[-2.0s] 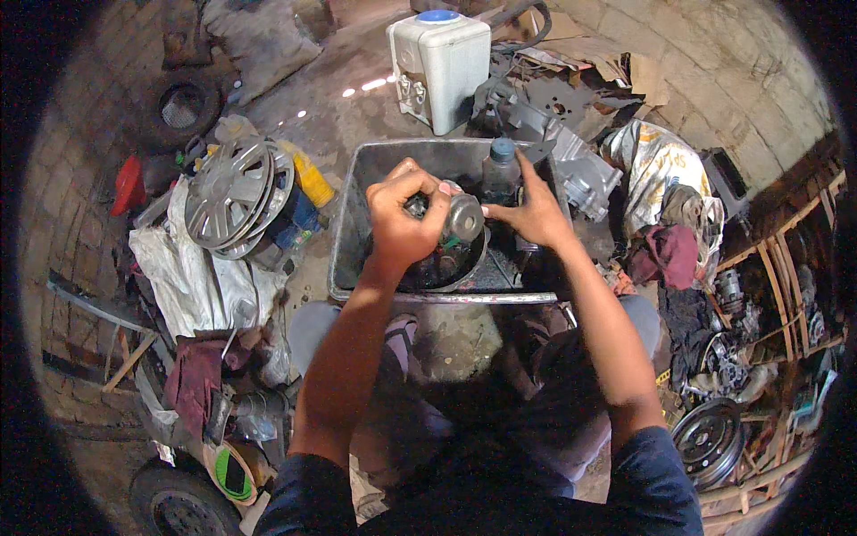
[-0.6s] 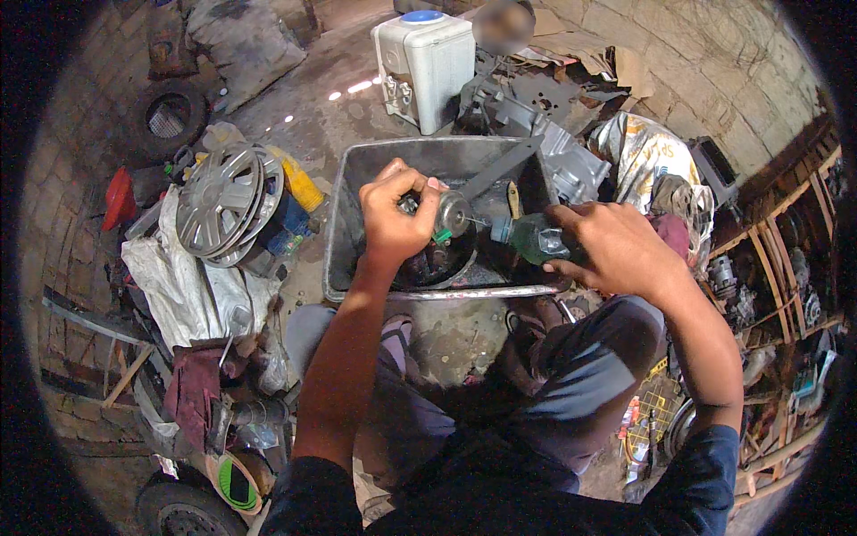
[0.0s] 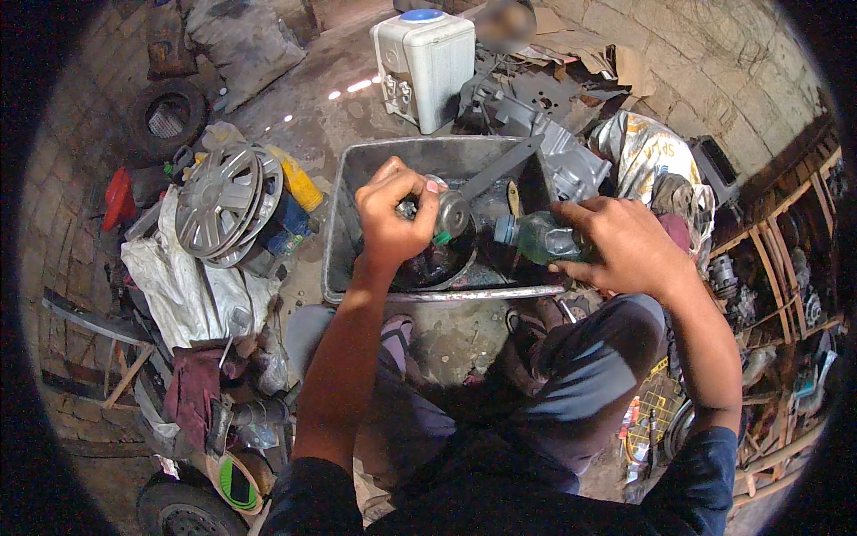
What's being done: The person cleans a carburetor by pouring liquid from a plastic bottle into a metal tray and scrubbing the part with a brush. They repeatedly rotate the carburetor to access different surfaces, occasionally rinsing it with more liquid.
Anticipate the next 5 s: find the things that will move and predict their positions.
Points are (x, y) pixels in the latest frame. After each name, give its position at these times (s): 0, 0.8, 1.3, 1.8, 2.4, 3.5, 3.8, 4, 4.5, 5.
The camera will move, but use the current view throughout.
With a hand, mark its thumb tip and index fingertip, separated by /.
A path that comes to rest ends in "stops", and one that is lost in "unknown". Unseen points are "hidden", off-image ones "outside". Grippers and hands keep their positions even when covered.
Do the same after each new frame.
metal carburetor: (442, 216) (441, 215) (439, 214) (441, 220) (439, 227) (420, 202) (432, 210) (442, 210) (454, 210) (466, 204)
clear plastic bottle with blue cap: (540, 236) (536, 229) (541, 232) (536, 232) (546, 219) (506, 167) (506, 172) (506, 165) stops
left hand: (429, 183)/(429, 193) (428, 183)/(426, 195) (423, 181)/(424, 194) (396, 189)/(424, 205) (395, 207)/(421, 210) (374, 170)/(406, 167) (377, 164)/(420, 166) (383, 160)/(427, 166) (405, 167)/(439, 171) (428, 168)/(439, 167)
right hand: (568, 269)/(566, 212) (562, 261)/(558, 203) (570, 261)/(564, 200) (565, 265)/(561, 203) (571, 253)/(572, 191) (490, 175)/(514, 138) (492, 182)/(507, 143) (503, 175)/(521, 137) (477, 248)/(492, 175) (478, 236)/(494, 165)

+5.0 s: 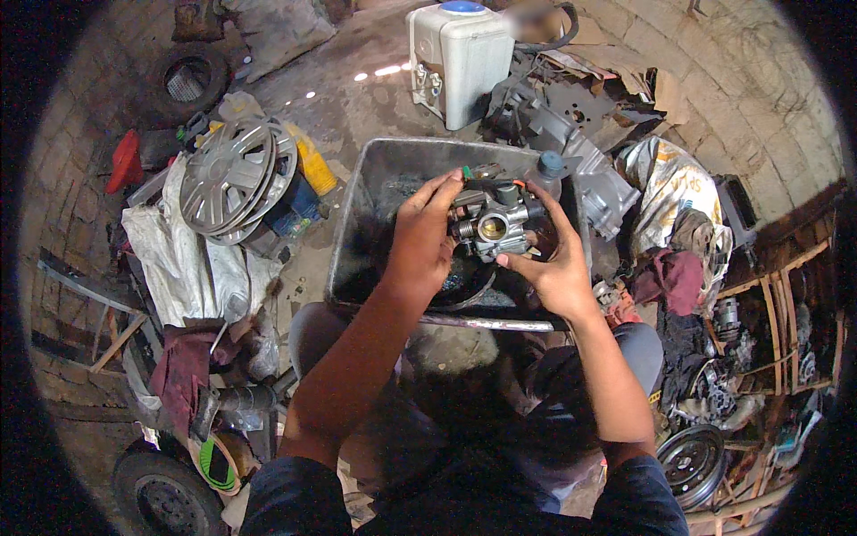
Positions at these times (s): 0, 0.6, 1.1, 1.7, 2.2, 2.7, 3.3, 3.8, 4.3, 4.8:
metal carburetor: (493, 222) (495, 220) (485, 223) (473, 223) (473, 222) (492, 230) (481, 220) (481, 223) (484, 221) (478, 215)
small thin brush: (531, 286) (531, 286) (531, 286) (532, 280) (533, 275) (517, 259) (487, 231) stops
left hand: (458, 178)/(468, 177) (453, 165)/(465, 172) (425, 163)/(494, 174) (408, 167)/(451, 162) (417, 160)/(472, 167) (460, 170)/(481, 178) (458, 173)/(466, 180) (458, 175)/(458, 184) (463, 176)/(457, 184) (448, 177)/(448, 182)
right hand: (501, 259)/(528, 184) (508, 260)/(533, 200) (546, 238)/(545, 208) (533, 274)/(530, 273) (565, 277)/(556, 264) (534, 229)/(539, 219) (506, 235)/(512, 227) (508, 231)/(511, 224) (511, 228)/(514, 220) (491, 251)/(501, 240)

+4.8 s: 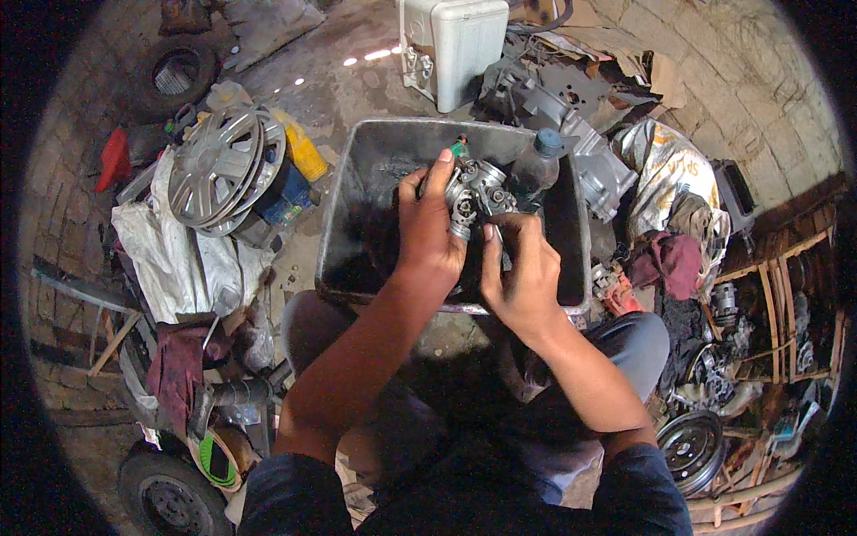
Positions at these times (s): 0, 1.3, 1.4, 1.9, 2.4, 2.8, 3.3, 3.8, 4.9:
metal carburetor: (473, 196) (484, 195) (483, 194) (480, 193) (493, 208) (494, 205) (495, 207) (493, 208) (487, 207)
left hand: (441, 156)/(441, 162) (444, 165)/(446, 158) (443, 164)/(447, 156) (443, 172)/(453, 160) (466, 164)/(479, 166) (470, 166)/(482, 172) (473, 170)/(484, 167) (469, 171)/(485, 168) (463, 169)/(475, 167)
right hand: (488, 233)/(497, 221) (487, 231)/(497, 227) (482, 239)/(488, 233) (494, 221)/(504, 220) (519, 214)/(522, 202) (520, 211)/(523, 200) (519, 210)/(524, 203) (519, 208)/(523, 199) (510, 215)/(512, 205)

